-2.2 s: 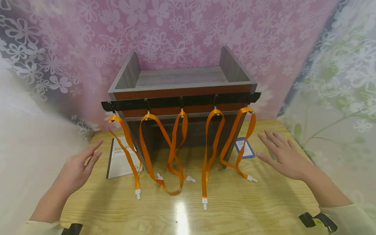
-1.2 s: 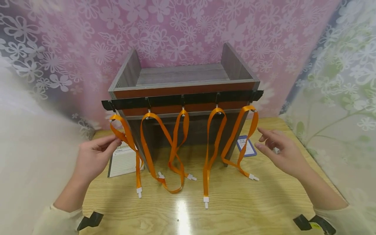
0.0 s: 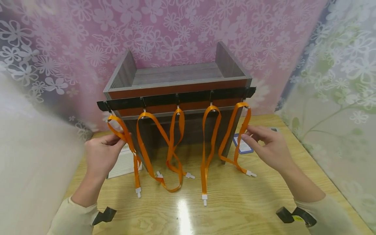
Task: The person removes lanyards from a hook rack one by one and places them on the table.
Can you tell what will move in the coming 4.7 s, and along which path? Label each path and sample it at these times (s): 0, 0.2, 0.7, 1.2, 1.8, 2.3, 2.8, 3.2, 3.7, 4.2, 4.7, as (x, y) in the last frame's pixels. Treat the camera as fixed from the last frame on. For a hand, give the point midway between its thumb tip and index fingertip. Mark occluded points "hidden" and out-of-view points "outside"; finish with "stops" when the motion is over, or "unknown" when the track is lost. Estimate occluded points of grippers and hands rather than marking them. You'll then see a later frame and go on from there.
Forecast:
orange lanyard with white clip: (240, 138) (238, 136) (231, 133) (233, 131) (245, 129) (266, 128) (285, 131) (290, 131) (293, 135) (278, 149) (265, 159)
right hand: (246, 135) (242, 135) (233, 133) (237, 129) (249, 127) (276, 120) (298, 119) (302, 119) (304, 125) (284, 140) (274, 150)

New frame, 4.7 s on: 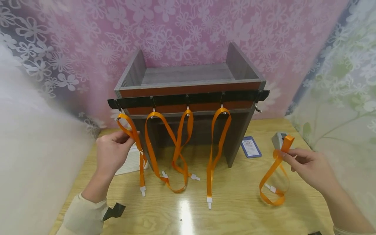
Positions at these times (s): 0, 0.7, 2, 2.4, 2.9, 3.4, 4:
orange lanyard with white clip: (276, 164) (275, 173) (268, 180) (262, 181) stops
right hand: (285, 156) (277, 168) (274, 179) (275, 173) (267, 158) (248, 149) (231, 146)

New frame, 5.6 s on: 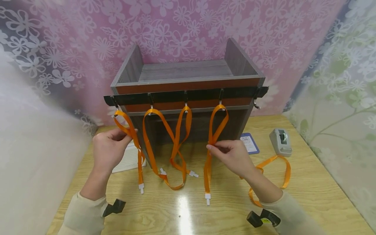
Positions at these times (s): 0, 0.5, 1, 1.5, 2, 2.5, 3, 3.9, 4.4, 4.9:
orange lanyard with white clip: (210, 146) (216, 143) (233, 135) (245, 143) (252, 153) (249, 167) (245, 177) (242, 187) (241, 188) (233, 194)
right hand: (212, 150) (221, 146) (239, 138) (252, 144) (258, 153) (256, 164) (250, 173) (246, 186) (246, 190) (247, 185)

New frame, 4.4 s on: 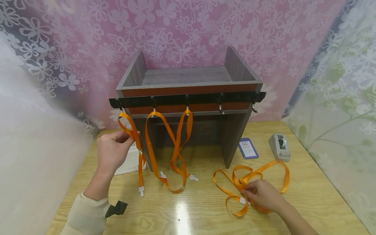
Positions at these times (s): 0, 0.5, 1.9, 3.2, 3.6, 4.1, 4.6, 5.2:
orange lanyard with white clip: (239, 187) (229, 191) stops
orange lanyard with white clip: (178, 149) (178, 149) (178, 149) (178, 149) (178, 149) (178, 149) (178, 142) (178, 139)
right hand: (246, 193) (246, 189) (235, 155) (211, 144) (205, 140) (195, 138) (186, 140) (183, 136)

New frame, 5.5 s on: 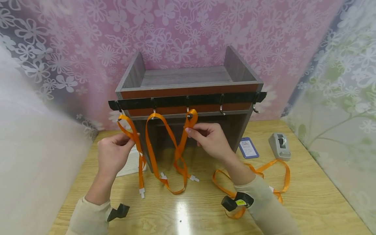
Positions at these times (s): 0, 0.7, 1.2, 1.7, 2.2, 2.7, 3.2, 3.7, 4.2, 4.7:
orange lanyard with white clip: (184, 138) (201, 131) (217, 128) (223, 142) (227, 152) (227, 165) (223, 175) (221, 180) stops
right hand: (190, 132) (208, 126) (223, 120) (226, 138) (232, 149) (232, 162) (225, 171) (224, 178) stops

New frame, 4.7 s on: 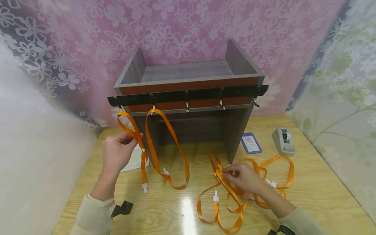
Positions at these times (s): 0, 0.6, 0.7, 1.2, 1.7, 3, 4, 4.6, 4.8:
left hand: (144, 136) (144, 136) (144, 136) (144, 136) (145, 136) (143, 137) (142, 142) (141, 148) (140, 150)
right hand: (226, 174) (225, 167) (224, 165) (209, 154) (194, 148) (199, 140) (237, 141) (248, 130) (244, 129)

